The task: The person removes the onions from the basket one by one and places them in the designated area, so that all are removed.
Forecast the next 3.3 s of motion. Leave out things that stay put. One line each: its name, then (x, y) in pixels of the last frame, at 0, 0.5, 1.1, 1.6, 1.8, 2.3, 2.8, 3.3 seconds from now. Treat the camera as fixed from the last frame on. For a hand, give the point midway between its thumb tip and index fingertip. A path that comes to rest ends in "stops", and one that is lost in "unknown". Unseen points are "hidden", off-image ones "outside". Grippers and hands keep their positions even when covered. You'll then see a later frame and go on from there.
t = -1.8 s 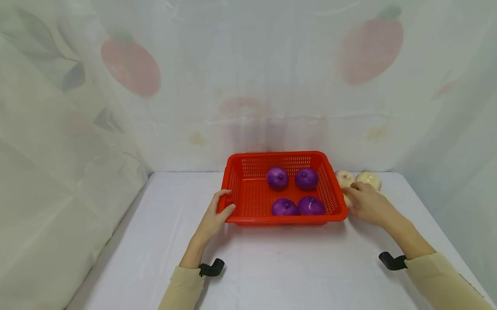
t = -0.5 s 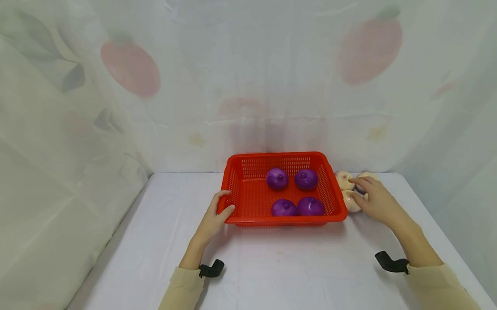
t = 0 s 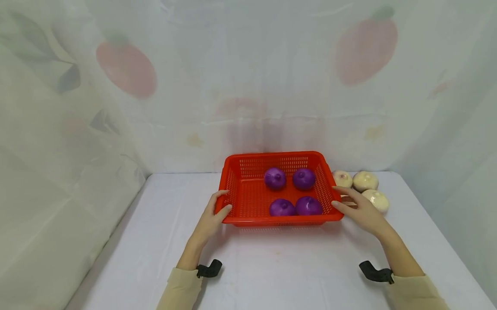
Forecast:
left hand: (224, 199) (223, 199) (224, 199) (235, 200) (249, 199) (271, 202) (283, 206) (282, 208)

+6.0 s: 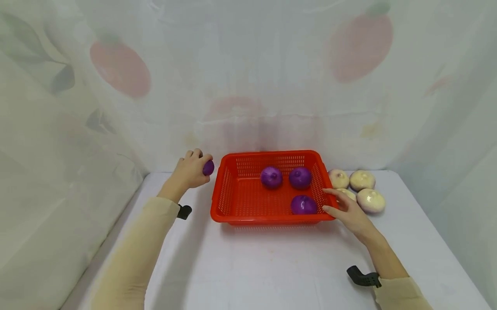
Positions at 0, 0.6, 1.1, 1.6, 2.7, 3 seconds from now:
purple onion: (203, 166) (205, 180) (207, 183) stops
left hand: (204, 169) (208, 180) (209, 183) (204, 175) (242, 165) (257, 162)

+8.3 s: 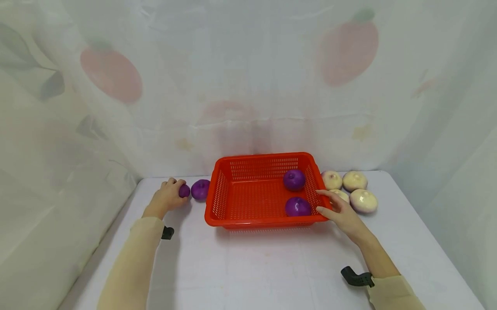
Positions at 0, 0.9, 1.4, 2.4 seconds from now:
left hand: (179, 191) (177, 178) (192, 166) (238, 161)

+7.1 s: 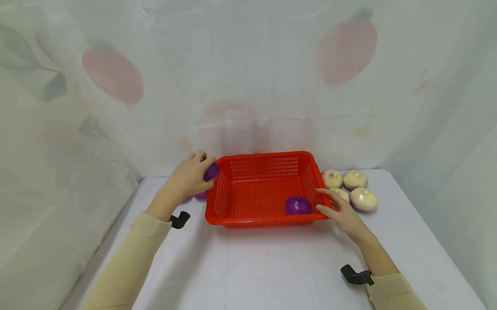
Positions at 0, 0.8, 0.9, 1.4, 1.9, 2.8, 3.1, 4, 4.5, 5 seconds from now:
purple onion: (208, 171) (196, 194) (195, 198) (196, 204) (196, 206) stops
left hand: (209, 171) (196, 195) (197, 197) (199, 206) (199, 207) (196, 194) (205, 193) (244, 197) (264, 201) (279, 202)

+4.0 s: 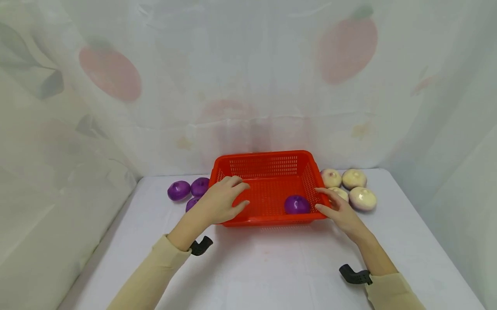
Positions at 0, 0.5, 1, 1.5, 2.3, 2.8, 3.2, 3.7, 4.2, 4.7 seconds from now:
purple onion: (297, 206) (297, 206) (297, 206) (297, 206) (297, 206) (298, 205) (297, 203) (295, 200) (288, 195) (271, 191)
left hand: (243, 197) (263, 201) (278, 201) (289, 201) (298, 203) (299, 204) (298, 203) (297, 204) (290, 201) (271, 199)

